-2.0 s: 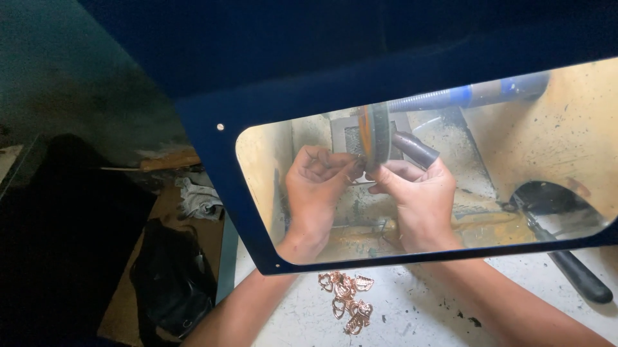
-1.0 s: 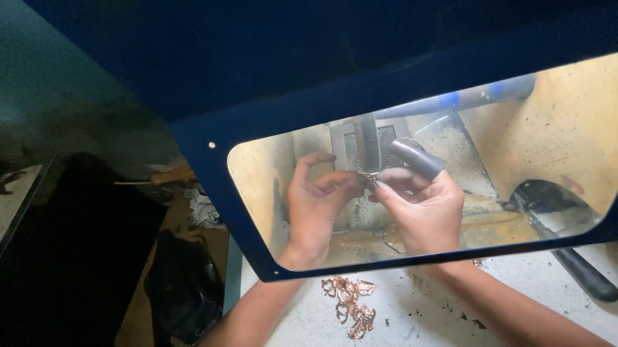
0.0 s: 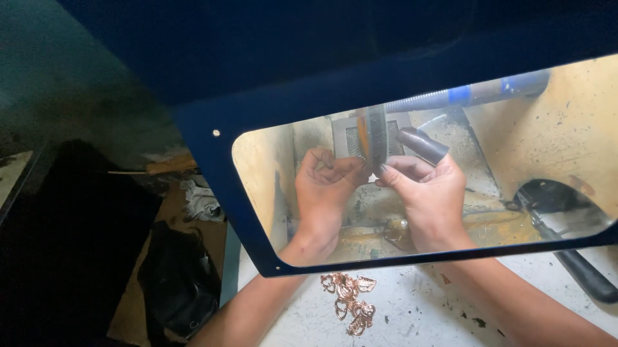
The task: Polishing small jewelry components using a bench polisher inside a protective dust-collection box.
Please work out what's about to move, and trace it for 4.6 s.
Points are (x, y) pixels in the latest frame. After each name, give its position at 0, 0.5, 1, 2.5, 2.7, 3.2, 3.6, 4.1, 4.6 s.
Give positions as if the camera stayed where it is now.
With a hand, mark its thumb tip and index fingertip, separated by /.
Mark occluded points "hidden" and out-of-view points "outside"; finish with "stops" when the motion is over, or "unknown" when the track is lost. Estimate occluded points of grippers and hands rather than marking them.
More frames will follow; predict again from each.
small rose-gold jewelry piece: (365, 163) (362, 169) (375, 181) (370, 172) (372, 179) (377, 171) (369, 171) stops
left hand: (367, 166)/(338, 166) (365, 168)/(327, 167) (370, 190)/(340, 159) (365, 180)/(331, 169) (368, 189)/(336, 173) (368, 176)/(350, 160) (361, 173)/(347, 162) (360, 172)/(344, 164) (357, 171)/(341, 164)
right hand: (375, 168)/(401, 133) (367, 170)/(394, 139) (377, 186)/(410, 137) (373, 179)/(404, 135) (373, 186)/(409, 133) (377, 178)/(411, 134) (365, 168)/(405, 125) stops

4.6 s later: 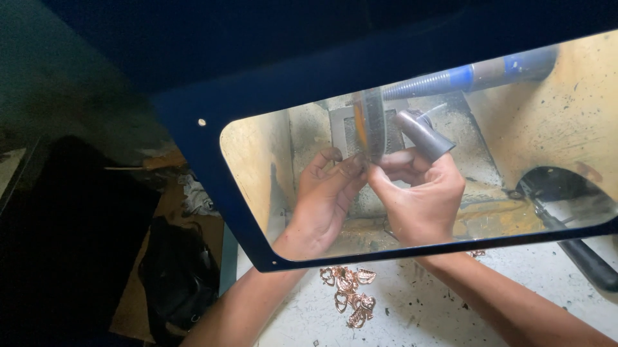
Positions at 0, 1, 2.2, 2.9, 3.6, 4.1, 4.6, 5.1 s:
small rose-gold jewelry piece: (368, 163) (375, 162) (363, 177) (363, 177) (360, 154) (365, 168) (366, 154) (361, 153)
left hand: (356, 163)/(340, 157) (365, 164)/(349, 159) (354, 185)/(331, 177) (360, 187)/(339, 168) (363, 164)/(341, 151) (367, 175)/(350, 147) (369, 161)/(345, 139) (364, 161)/(339, 139)
right hand: (362, 162)/(403, 116) (372, 164)/(411, 121) (365, 189)/(407, 131) (371, 186)/(412, 129) (367, 159)/(396, 132) (369, 173)/(400, 129) (372, 156)/(394, 132) (368, 156)/(388, 133)

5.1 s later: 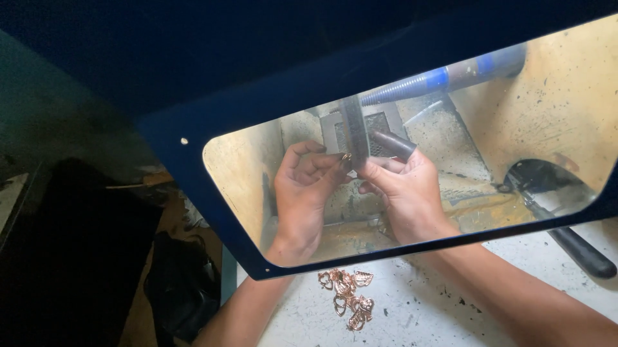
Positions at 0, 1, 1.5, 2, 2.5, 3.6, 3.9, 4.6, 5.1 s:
small rose-gold jewelry piece: (347, 157) (357, 180) (354, 165) (353, 165) (349, 173) (346, 157) (354, 173) (357, 163) (351, 160)
left hand: (349, 165)/(324, 145) (357, 193)/(344, 165) (354, 170)/(342, 154) (351, 167)/(338, 152) (351, 181)/(344, 160) (345, 164)/(343, 155) (348, 181)/(341, 161) (356, 167)/(327, 142) (352, 165)/(327, 142)
right hand: (352, 160)/(372, 136) (360, 169)/(371, 136) (358, 163)/(381, 132) (354, 163)/(376, 130) (357, 175)/(378, 128) (350, 163)/(379, 124) (355, 178)/(391, 128) (360, 167)/(386, 131) (356, 161)/(387, 125)

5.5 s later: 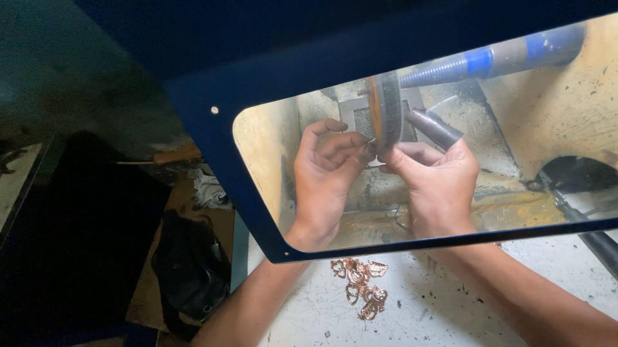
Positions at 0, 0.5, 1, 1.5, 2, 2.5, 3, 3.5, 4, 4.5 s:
small rose-gold jewelry piece: (373, 143) (386, 157) (386, 155) (387, 155) (376, 151) (383, 155) (381, 150) (383, 160) (383, 171) (376, 173)
left hand: (373, 151)/(344, 131) (382, 169)/(352, 130) (384, 152)/(354, 119) (384, 154)/(354, 128) (374, 152)/(344, 131) (378, 168)/(343, 146) (382, 150)/(344, 139) (377, 175)/(336, 141) (375, 183)/(338, 144) (375, 171)/(353, 129)
right hand: (377, 146)/(412, 113) (390, 163)/(439, 115) (385, 147)/(423, 113) (387, 144)/(425, 111) (374, 145)/(411, 117) (387, 160)/(424, 121) (388, 148)/(408, 122) (382, 164)/(418, 116) (390, 179)/(410, 121) (379, 179)/(366, 183)

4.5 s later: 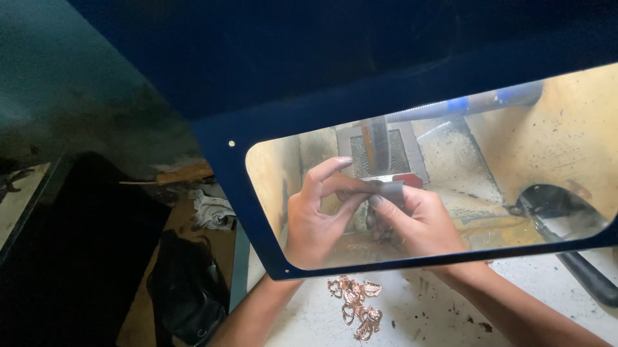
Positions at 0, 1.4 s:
small rose-gold jewelry piece: (371, 196) (378, 183)
left hand: (369, 194)/(349, 156) (371, 176)/(345, 157)
right hand: (374, 201)/(362, 205) (380, 172)/(383, 199)

